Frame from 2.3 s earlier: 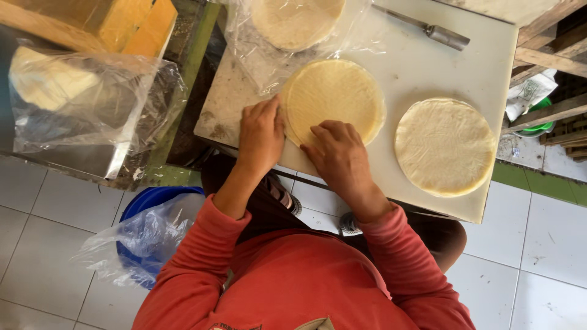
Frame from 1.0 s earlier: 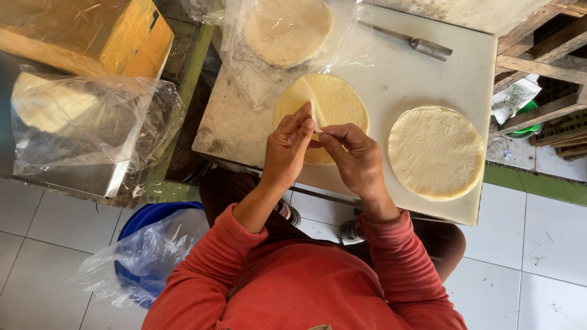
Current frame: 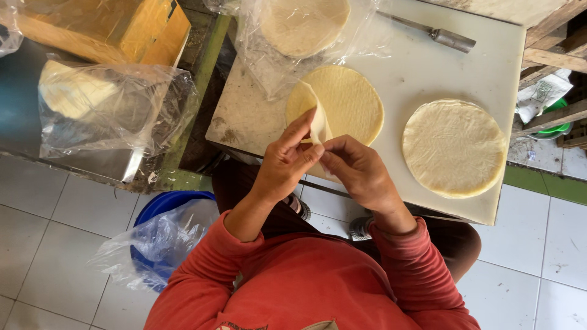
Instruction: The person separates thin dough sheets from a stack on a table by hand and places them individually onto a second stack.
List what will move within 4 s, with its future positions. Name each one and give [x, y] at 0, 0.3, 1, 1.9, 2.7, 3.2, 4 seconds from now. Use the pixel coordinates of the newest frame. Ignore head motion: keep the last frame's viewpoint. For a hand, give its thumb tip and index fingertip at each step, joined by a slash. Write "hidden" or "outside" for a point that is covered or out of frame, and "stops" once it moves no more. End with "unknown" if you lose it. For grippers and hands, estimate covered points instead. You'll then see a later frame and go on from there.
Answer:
thin round dough sheet: [316, 119] [330, 114] [355, 126] [374, 123] [359, 146] [362, 142] [383, 149]
thin round dough sheet: [315, 119] [327, 112] [350, 123] [368, 120] [345, 142] [354, 130] [346, 137]
left hand: [321, 148]/[317, 111] [340, 155]/[347, 127] [361, 142]/[361, 109] [363, 144]/[358, 139] [345, 134]/[344, 133] [349, 139]/[347, 126] [325, 128]/[332, 129]
right hand: [325, 156]/[320, 153] [349, 150]/[343, 143] [366, 148]/[356, 149] [375, 138]/[369, 135] [368, 143]/[364, 134] [356, 147]/[358, 140] [404, 130]/[396, 133]

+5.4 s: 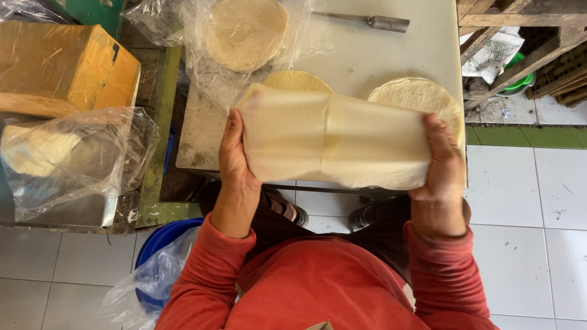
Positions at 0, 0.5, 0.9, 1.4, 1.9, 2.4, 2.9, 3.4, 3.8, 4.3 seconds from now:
thin round dough sheet: [378, 143] [492, 156] [427, 183] [415, 177] [413, 124] stops
thin round dough sheet: [284, 133] [247, 114] [266, 114] stops
left hand: [233, 111]/[248, 100] [292, 100]/[284, 87] [387, 144]/[413, 146] [392, 158]/[394, 152] [387, 94]/[382, 76] [380, 91]/[382, 74] [380, 91]/[386, 77] [369, 105]/[375, 83] [263, 136]/[254, 120] [234, 115]/[226, 107]
right hand: [435, 118]/[418, 120] [523, 135]/[509, 134] [472, 144]/[461, 141] [450, 177]/[445, 170] [454, 113]/[463, 95] [459, 108]/[474, 89] [458, 106]/[474, 90] [457, 110]/[475, 96] [309, 119]/[317, 110] [301, 110]/[308, 105]

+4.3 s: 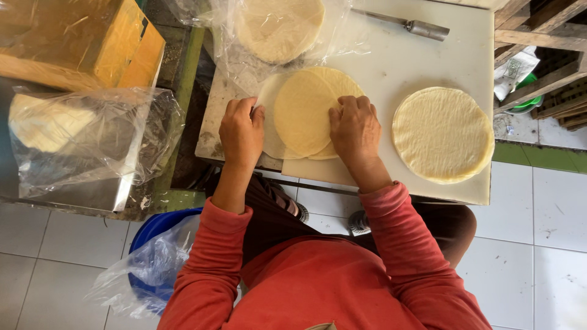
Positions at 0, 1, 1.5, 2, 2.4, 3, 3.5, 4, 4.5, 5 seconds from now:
thin round dough sheet: [295, 115] [359, 169] [422, 165] [478, 183] [445, 142] [451, 135] [453, 133] [450, 136] stops
left hand: [262, 108]/[255, 98] [356, 142]/[370, 136] [401, 154]/[426, 141] [422, 164]/[435, 160] [419, 112]/[418, 97] [409, 122]/[416, 106] [408, 130]/[416, 107] [404, 129]/[412, 103] [393, 131]/[413, 101] [395, 131]/[409, 99]
right hand: [332, 110]/[339, 106] [366, 169]/[364, 125] [443, 164]/[451, 154] [542, 173]/[547, 173] [484, 117]/[504, 94] [490, 140]/[501, 110] [477, 154]/[496, 118] [467, 158]/[488, 132] [467, 160]/[496, 133] [457, 153]/[484, 131]

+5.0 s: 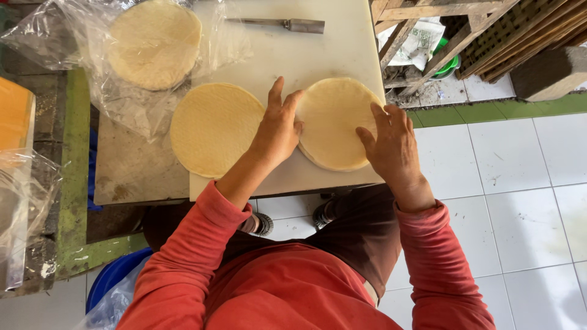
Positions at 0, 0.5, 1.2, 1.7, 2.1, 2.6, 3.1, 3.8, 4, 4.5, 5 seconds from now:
stack of yellow dough sheets: [218, 129] [218, 129] [218, 129] [207, 141] [195, 137] [194, 136] [193, 137] [194, 135] [196, 136] [194, 134] [218, 142]
left hand: [297, 126]/[299, 92] [328, 161]/[322, 122] [203, 161]/[185, 146] [209, 151]/[206, 136] [216, 143]/[221, 130] [219, 145]/[220, 135] [226, 150]/[218, 138] [225, 151]/[219, 138] [224, 150]/[218, 138] [211, 141]/[213, 137] [181, 120]/[201, 122]
right hand: [359, 132]/[375, 106] [330, 143]/[336, 111] [253, 128]/[267, 116] [235, 130]/[234, 111] [224, 154]/[222, 139] [231, 144]/[229, 141] [231, 144]/[232, 141] [230, 154]/[233, 139] [231, 156]/[236, 138] [232, 139]/[230, 136] [216, 134]/[214, 128]

